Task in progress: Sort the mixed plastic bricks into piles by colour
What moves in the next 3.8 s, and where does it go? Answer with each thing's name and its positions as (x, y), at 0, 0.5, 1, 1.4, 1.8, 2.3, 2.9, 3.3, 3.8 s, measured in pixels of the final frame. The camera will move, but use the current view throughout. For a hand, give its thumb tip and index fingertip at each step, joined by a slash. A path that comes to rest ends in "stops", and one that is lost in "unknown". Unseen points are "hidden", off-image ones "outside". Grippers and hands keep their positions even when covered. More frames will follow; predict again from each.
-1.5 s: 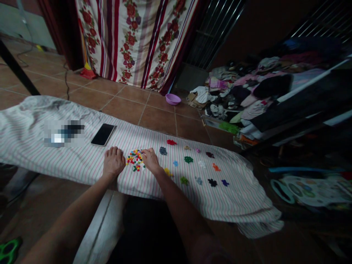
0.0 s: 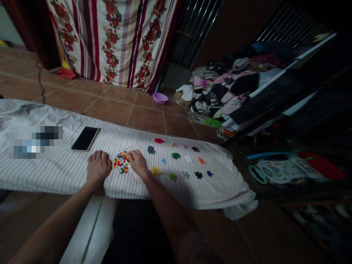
right hand: (129, 156)/(127, 155) (152, 158)/(147, 155) (169, 161)/(165, 158) (167, 162)/(164, 159) (161, 162)/(162, 158) (161, 162)/(159, 163) stops

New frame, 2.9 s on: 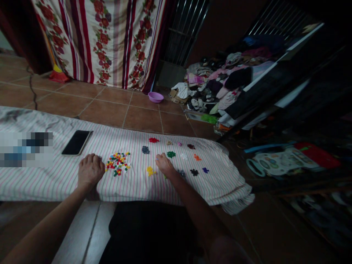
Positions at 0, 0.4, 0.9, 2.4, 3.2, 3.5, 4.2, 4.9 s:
light blue brick pile: (159, 160) (160, 160) hidden (159, 160) (158, 145) (146, 137) (140, 139) (140, 140)
right hand: (158, 161)/(155, 162) (159, 160)/(157, 159) (157, 162)/(156, 161) (160, 162)/(158, 162) (158, 146)/(155, 149) (146, 139)/(143, 140) (141, 142)/(138, 140) (142, 143)/(139, 139)

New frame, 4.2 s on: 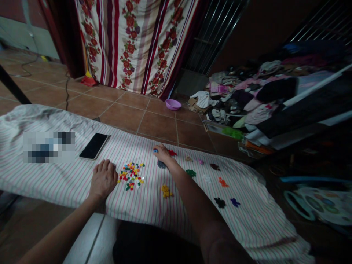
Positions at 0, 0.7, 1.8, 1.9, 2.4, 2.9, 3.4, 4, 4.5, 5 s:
right hand: (156, 153)/(153, 150) (157, 154)/(154, 150) (158, 166)/(157, 167) (157, 165)/(156, 166) (166, 168)/(163, 167) (168, 168)/(167, 170) (167, 167)/(165, 169) (162, 166)/(161, 168) (161, 166)/(161, 167) (160, 169)/(161, 168)

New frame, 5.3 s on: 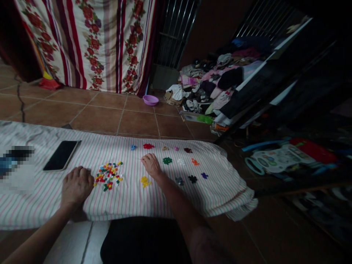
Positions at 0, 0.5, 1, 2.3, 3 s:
right hand: (142, 161)/(141, 161) (142, 162)/(142, 159) (142, 161)/(143, 159) (143, 147)/(142, 146) (148, 145)/(147, 147)

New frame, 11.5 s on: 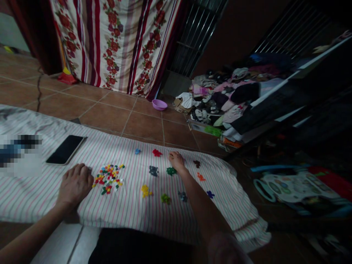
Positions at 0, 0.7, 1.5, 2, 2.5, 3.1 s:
right hand: (171, 158)/(168, 155) (169, 158)/(166, 155) (162, 185)/(156, 182) (158, 185)/(152, 182) (144, 166)/(140, 163) (135, 153)/(134, 152)

